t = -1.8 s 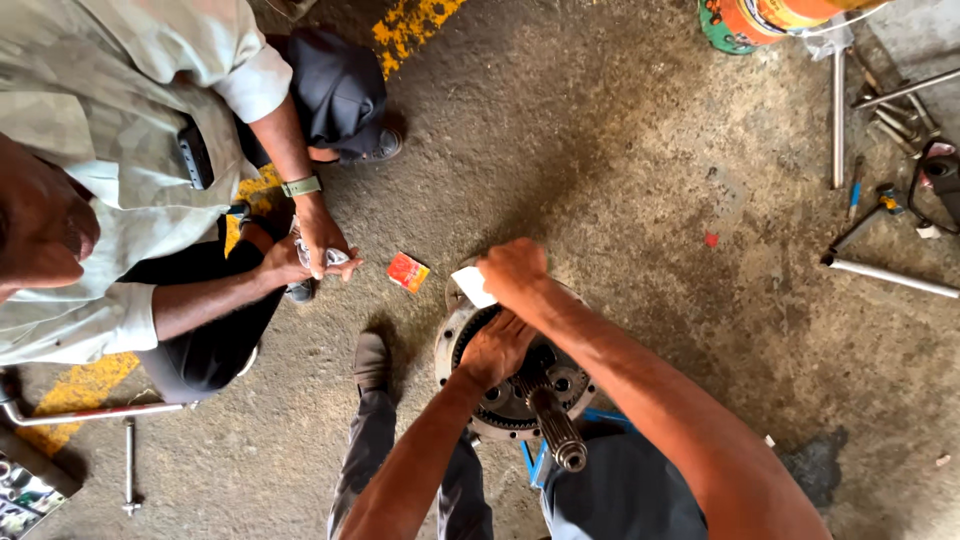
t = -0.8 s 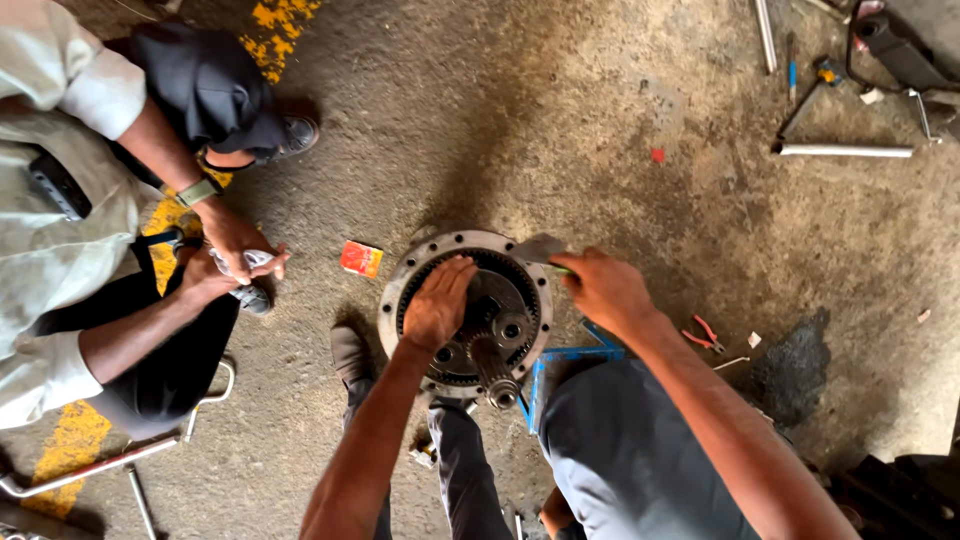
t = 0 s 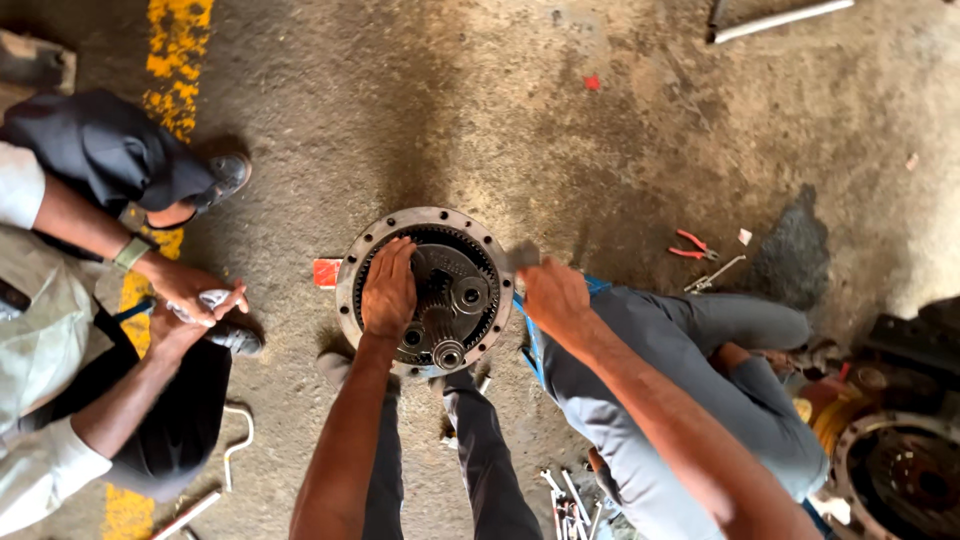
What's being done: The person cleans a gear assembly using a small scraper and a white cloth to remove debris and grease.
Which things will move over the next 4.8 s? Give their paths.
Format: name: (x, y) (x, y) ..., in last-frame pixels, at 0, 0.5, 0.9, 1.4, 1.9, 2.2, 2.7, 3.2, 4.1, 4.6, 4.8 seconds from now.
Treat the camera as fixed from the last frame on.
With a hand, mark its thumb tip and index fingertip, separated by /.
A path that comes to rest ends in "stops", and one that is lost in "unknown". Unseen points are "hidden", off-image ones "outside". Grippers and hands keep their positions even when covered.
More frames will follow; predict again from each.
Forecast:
green-handled metal scraper: (533, 270) (512, 342) (515, 360) (518, 420) (512, 313) (479, 351) (510, 333) (521, 328) (493, 351) (500, 354) (479, 355)
left hand: (406, 265)/(412, 244) (399, 277)/(402, 258) (483, 366)/(490, 373) (500, 374)/(499, 387) (452, 359)/(459, 361) (417, 352)/(422, 354) (423, 333)/(401, 279) (440, 311)/(422, 277) (438, 322)/(415, 292) stops
right hand: (532, 295)/(518, 277) (512, 352)/(508, 337) (516, 372)/(513, 359) (524, 435)/(526, 405) (511, 312)/(509, 303) (478, 346)/(482, 341) (488, 325)/(489, 320) (494, 327)/(492, 323) (483, 344)/(481, 334) (474, 350)/(472, 342) (466, 350)/(463, 344)

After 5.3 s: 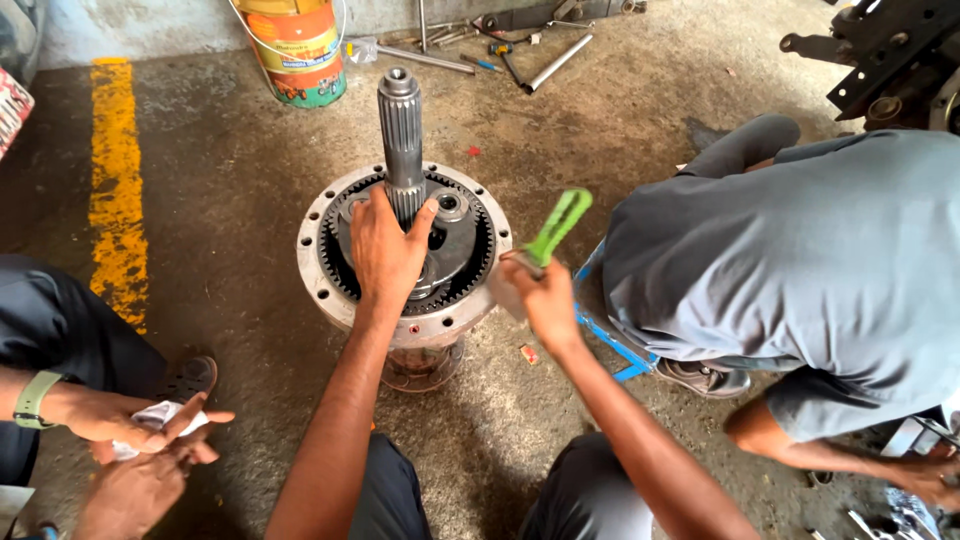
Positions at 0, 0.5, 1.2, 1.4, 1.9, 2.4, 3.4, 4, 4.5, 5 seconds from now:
green-handled metal scraper: (535, 256) (575, 222) (547, 237) (536, 246) (563, 222) (529, 217) (529, 248) (519, 276) (514, 278) (525, 279)
right hand: (511, 272)/(502, 265) (571, 214)/(549, 214) (543, 216)/(532, 226) (533, 228)/(524, 236) (588, 179)/(551, 182) (547, 167)/(533, 198) (542, 208)/(543, 227) (551, 239)/(547, 254) (533, 244)/(529, 264) (561, 251)/(536, 266)

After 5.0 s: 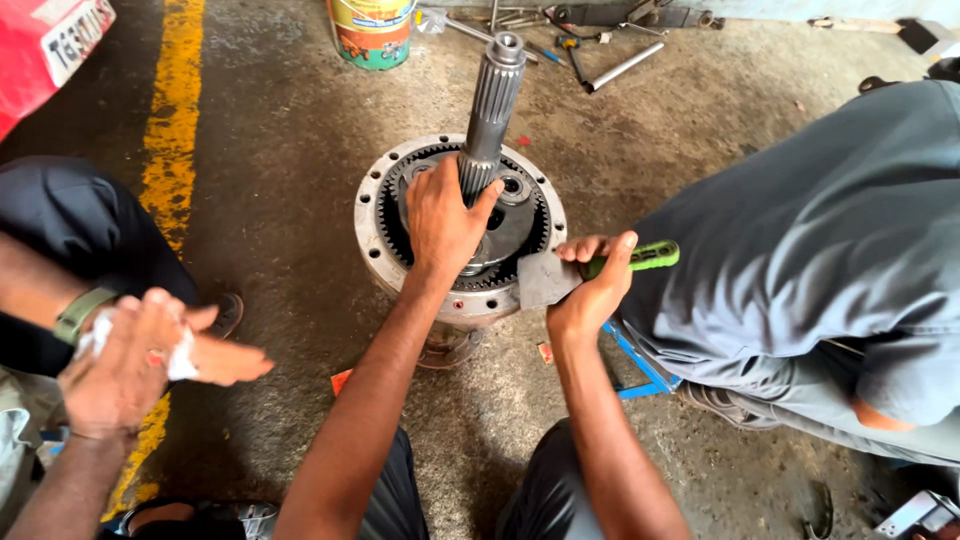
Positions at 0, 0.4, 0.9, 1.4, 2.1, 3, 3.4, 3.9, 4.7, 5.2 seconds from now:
green-handled metal scraper: (591, 267) (606, 308) (582, 307) (580, 308) (571, 304) (562, 296) (562, 292) (561, 317) (622, 350) (584, 323)
left hand: (501, 188)/(464, 164) (504, 188)/(465, 162) (503, 187)/(466, 162) (497, 192)/(468, 163) (488, 201)/(456, 173) (484, 204)/(452, 174) (486, 204)/(455, 175) (489, 209)/(459, 175) (496, 211)/(464, 185) (501, 216)/(470, 193)
right hand: (635, 242)/(604, 255) (589, 294)/(587, 283) (565, 307)/(570, 286) (562, 305)/(565, 289) (552, 302)/(552, 285) (552, 299)/(551, 282) (556, 299)/(554, 280) (546, 322)/(544, 298) (628, 329)/(623, 325) (606, 343)/(606, 327)

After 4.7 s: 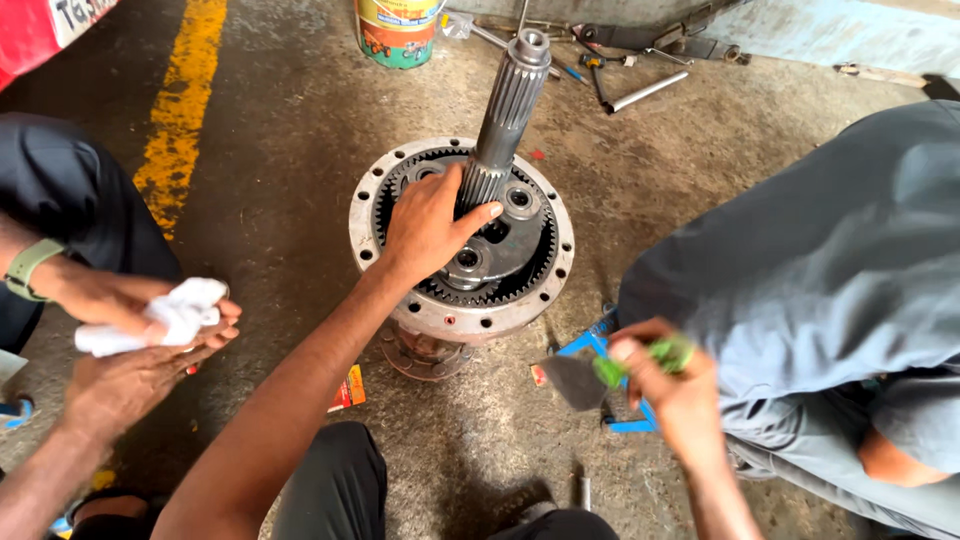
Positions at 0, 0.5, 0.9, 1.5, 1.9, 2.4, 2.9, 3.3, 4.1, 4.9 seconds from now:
green-handled metal scraper: (612, 370) (575, 337) (573, 335) (547, 347) (509, 350) (505, 338) (507, 357) (493, 369) (481, 376) (461, 374)
left hand: (498, 208)/(467, 177) (502, 214)/(472, 187) (507, 214)/(476, 184) (504, 227)/(476, 193) (501, 221)/(473, 188) (507, 397)/(480, 343) (500, 417)/(485, 354) (483, 422)/(472, 355) (464, 428)/(460, 361) (442, 425)/(436, 360)
right hand: (622, 350)/(616, 345) (597, 362)/(598, 345) (572, 354)/(571, 323) (539, 362)/(547, 353) (512, 368)/(522, 324) (505, 368)/(510, 320) (508, 381)/(504, 344) (493, 397)/(487, 353) (481, 396)/(469, 357) (457, 389)/(446, 361)

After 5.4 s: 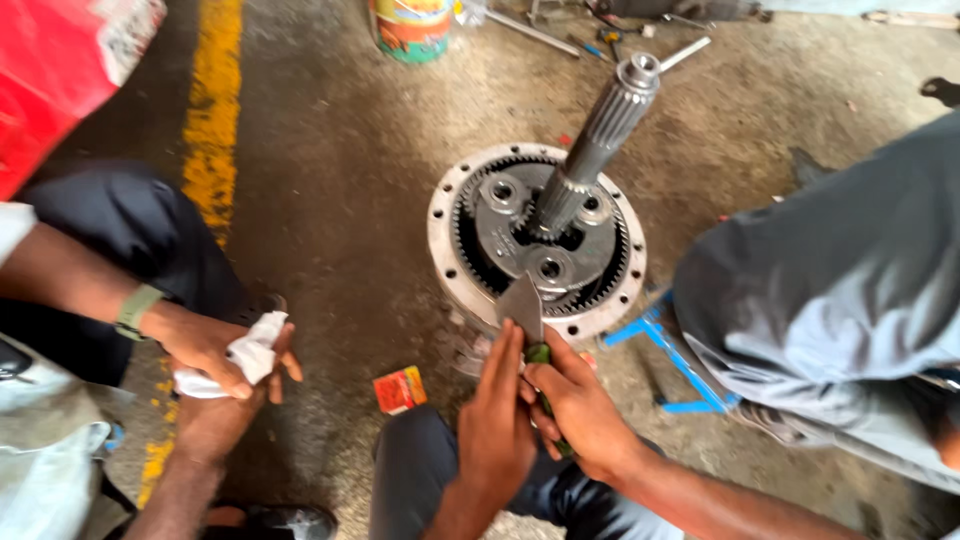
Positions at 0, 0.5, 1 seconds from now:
green-handled metal scraper: (535, 351) (510, 337) (434, 309)
left hand: (520, 397)/(512, 330) (493, 381)/(486, 319) (440, 302)/(442, 282)
right hand: (537, 372)/(523, 331) (498, 338)/(488, 318) (475, 296)/(456, 308)

